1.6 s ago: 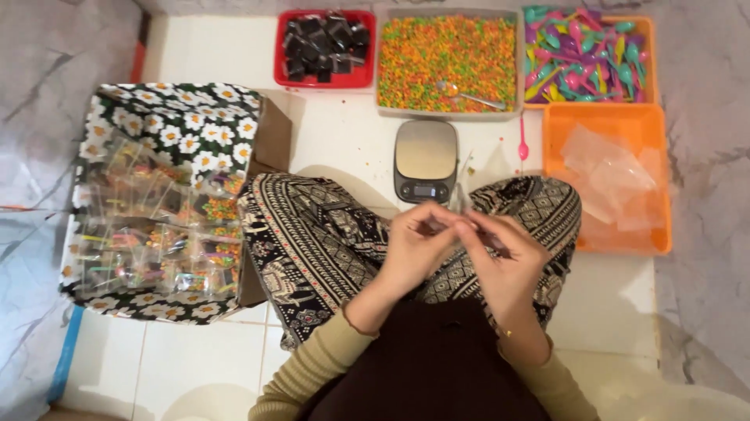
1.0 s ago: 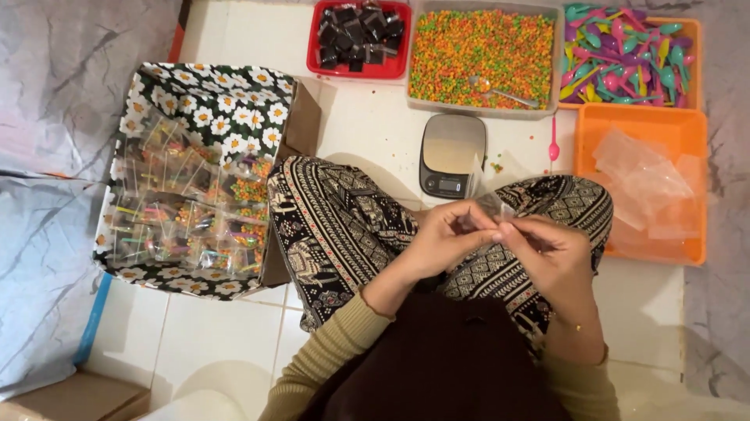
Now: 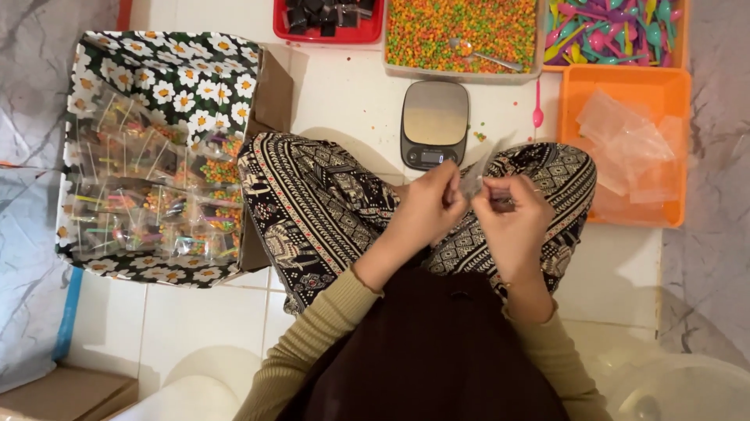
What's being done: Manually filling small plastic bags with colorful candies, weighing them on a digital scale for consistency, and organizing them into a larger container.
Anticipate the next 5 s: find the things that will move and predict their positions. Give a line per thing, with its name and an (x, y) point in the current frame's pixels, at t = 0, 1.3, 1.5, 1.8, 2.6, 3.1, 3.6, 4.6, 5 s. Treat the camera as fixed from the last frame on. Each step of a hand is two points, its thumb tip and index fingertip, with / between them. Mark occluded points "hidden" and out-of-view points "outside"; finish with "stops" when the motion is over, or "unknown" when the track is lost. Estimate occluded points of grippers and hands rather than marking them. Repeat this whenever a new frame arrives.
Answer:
small clear plastic bag: (475, 175) (485, 162) (498, 129) (489, 88) (492, 79) (487, 94) (484, 116) (407, 85) (381, 41)
teal plastic spoon: hidden hidden hidden hidden (594, 19) (519, 57) (473, 132) (405, 91) (380, 45)
metal spoon: (484, 55) (484, 55) (484, 55) (484, 55) (484, 55) (484, 55) (484, 55) (484, 55) (475, 77)
left hand: (459, 194)/(454, 195) (501, 186)/(509, 136) (504, 154)/(509, 99) (507, 113)/(502, 56) (509, 92)/(504, 42) (504, 116)/(491, 55) (504, 140)/(488, 80) (431, 103)/(417, 53) (408, 52)/(381, 13)
right hand: (485, 190)/(486, 183) (503, 161)/(506, 157) (561, 95)/(559, 97) (580, 11)/(582, 4) (581, 35)/(598, 9) (507, 71)/(510, 66) (507, 106)/(517, 87) (507, 71)/(506, 61) (498, 88)/(502, 88)

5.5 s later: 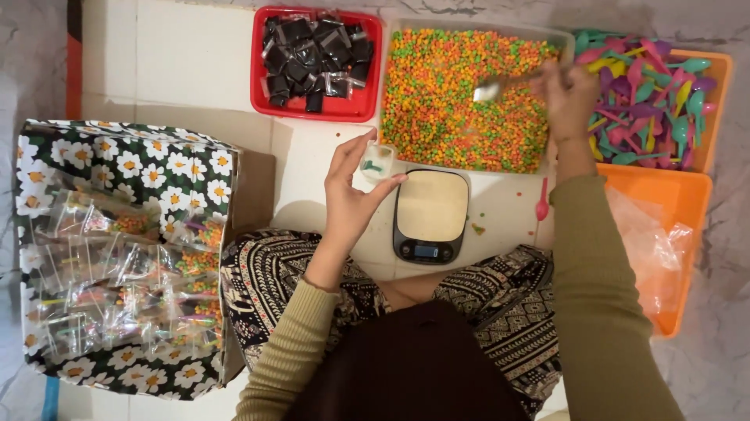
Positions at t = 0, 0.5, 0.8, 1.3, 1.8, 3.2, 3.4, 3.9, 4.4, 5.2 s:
small clear plastic bag: (375, 163) (373, 162) (388, 139) (431, 105) (416, 103) (410, 110) (398, 112) (396, 107) (416, 97) (396, 109)
teal plastic spoon: (373, 166) (369, 165) (387, 143) hidden hidden hidden hidden hidden hidden hidden
metal spoon: (511, 83) (475, 98) (473, 120) (493, 86) (494, 120) (543, 104) (532, 138) (479, 121) (454, 85) (477, 116)
left hand: (405, 180)/(376, 131) (399, 172)/(372, 128) (402, 152)/(391, 115) (436, 127)/(420, 86) (423, 105)/(422, 92) (428, 115)/(416, 98) (415, 107)/(404, 96) (423, 117)/(397, 86) (437, 116)/(407, 78) (422, 121)/(391, 91)
right hand: (547, 66)/(542, 75) (497, 95)/(492, 98) (500, 112)/(495, 115) (523, 71)/(517, 76) (515, 111)/(509, 121) (559, 105)/(556, 109) (557, 127)/(552, 135) (521, 113)/(511, 117) (488, 72)/(481, 80) (511, 112)/(504, 114)

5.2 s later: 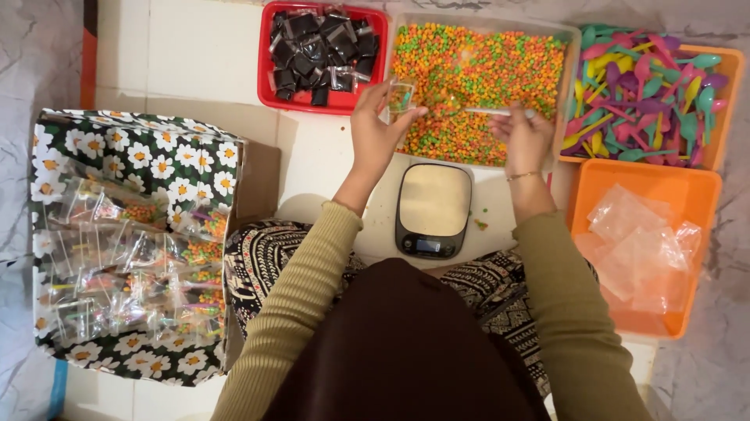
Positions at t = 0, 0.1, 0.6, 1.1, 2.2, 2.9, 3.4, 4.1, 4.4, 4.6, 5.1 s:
small clear plastic bag: (400, 101) (403, 103) (431, 108) (425, 89) (399, 292) (430, 238) (414, 227) (414, 227) (414, 227) (414, 227) (413, 200)
metal spoon: (480, 110) (495, 98) (467, 93) (498, 131) (507, 114) stops
left hand: (426, 113)/(395, 82) (429, 118)/(399, 85) (447, 123)/(427, 81) (454, 97)/(431, 60) (386, 246)/(394, 233) (354, 303)/(351, 268) (352, 278)/(351, 251) (349, 275)/(351, 250) (350, 277)/(353, 252) (351, 276)/(354, 253) (382, 264)/(372, 237)
right hand: (515, 106)/(508, 108) (535, 97)/(526, 95) (490, 95)/(484, 97) (539, 137)/(522, 143) (448, 297)/(451, 287) (478, 218)/(480, 217) (472, 196)/(485, 179) (525, 223)/(524, 210) (523, 224)/(521, 211) (513, 209)/(513, 200) (450, 181)/(457, 176)

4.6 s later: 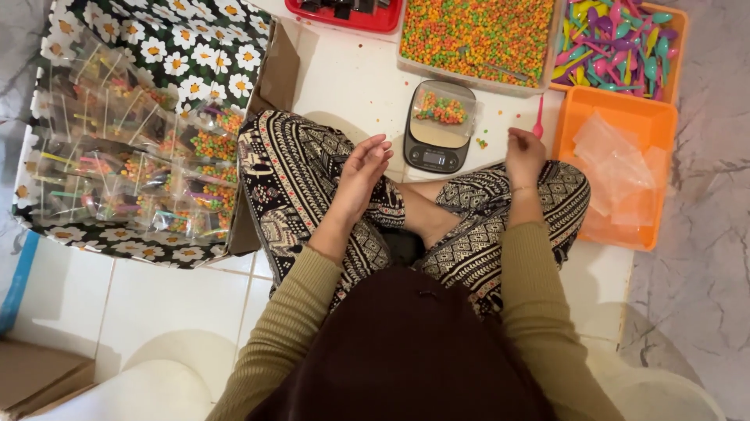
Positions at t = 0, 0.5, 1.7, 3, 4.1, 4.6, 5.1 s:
small clear plastic bag: (442, 109) (443, 82) (312, 18) (452, 160) (497, 209) (489, 219) (493, 222)
dark chocolate sachet: hidden hidden hidden (452, 153) (485, 178) (471, 190) (474, 197)
left hand: (381, 150)/(383, 134) (411, 140)/(404, 115) (374, 65)/(346, 32) (460, 164)/(456, 130) (469, 179)/(464, 173) (462, 172)/(456, 169) (476, 182)/(473, 160)
right hand: (513, 135)/(512, 127) (465, 93)/(470, 92) outside (459, 153)/(456, 157) (491, 194)/(497, 174) (485, 189)/(487, 185) (495, 190)/(500, 178)

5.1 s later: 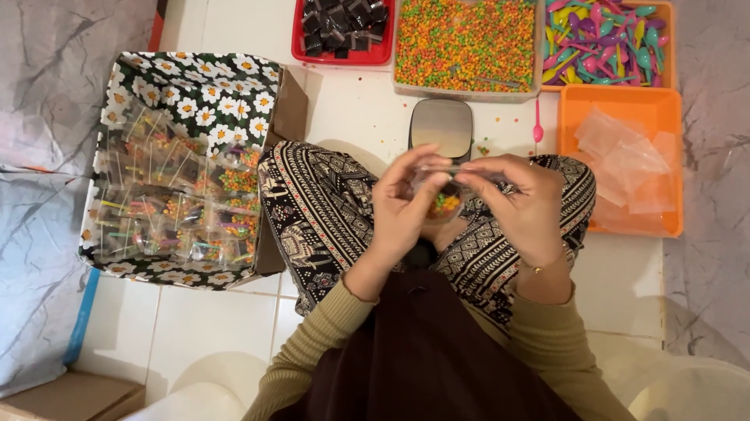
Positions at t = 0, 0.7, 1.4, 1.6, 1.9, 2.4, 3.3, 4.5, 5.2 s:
small clear plastic bag: (443, 193) (437, 201) (416, 220) (402, 220) (386, 229) (309, 156) (156, 93) (169, 87) (169, 87)
left hand: (445, 173)/(440, 154) (447, 184)/(445, 175) (405, 198)/(410, 189) (375, 221)/(379, 211) (348, 227)/(351, 219) (287, 150)/(281, 154) (137, 96)/(123, 90) (311, 121)/(312, 110) (430, 158)/(436, 148)
right hand: (464, 178)/(466, 166) (456, 186)/(453, 178) (428, 198)/(424, 190) (412, 210)/(401, 202) (388, 217)/(380, 208) (370, 167)/(361, 130) (485, 180)/(488, 164) (589, 164)/(590, 158) (601, 180)/(616, 184)

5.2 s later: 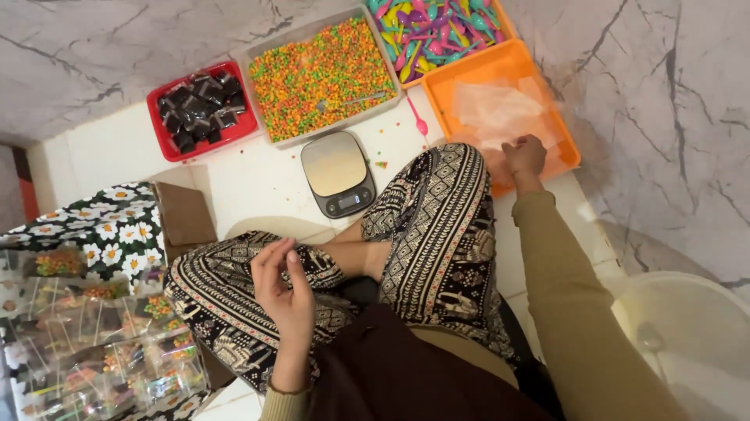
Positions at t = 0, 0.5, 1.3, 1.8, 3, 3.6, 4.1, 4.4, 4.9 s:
small clear plastic bag: (499, 161) (456, 167) (409, 205) (334, 229) (359, 230) (383, 224) (367, 164) (362, 162) (342, 160)
left hand: (292, 250)/(293, 237) (473, 225)/(430, 156) (374, 239)/(371, 227) (391, 270)/(379, 262) (354, 243)/(343, 254) (391, 245)/(381, 191) (385, 184)/(361, 137) (378, 178)/(354, 139) (363, 176)/(331, 139)
right hand: (504, 145)/(518, 143) (474, 165)/(484, 163) (404, 244)/(409, 233) (376, 262)/(376, 252) (382, 234)/(382, 233) (394, 215)/(395, 207) (436, 68)/(434, 64) (428, 48)/(423, 35) (434, 27)/(433, 21)

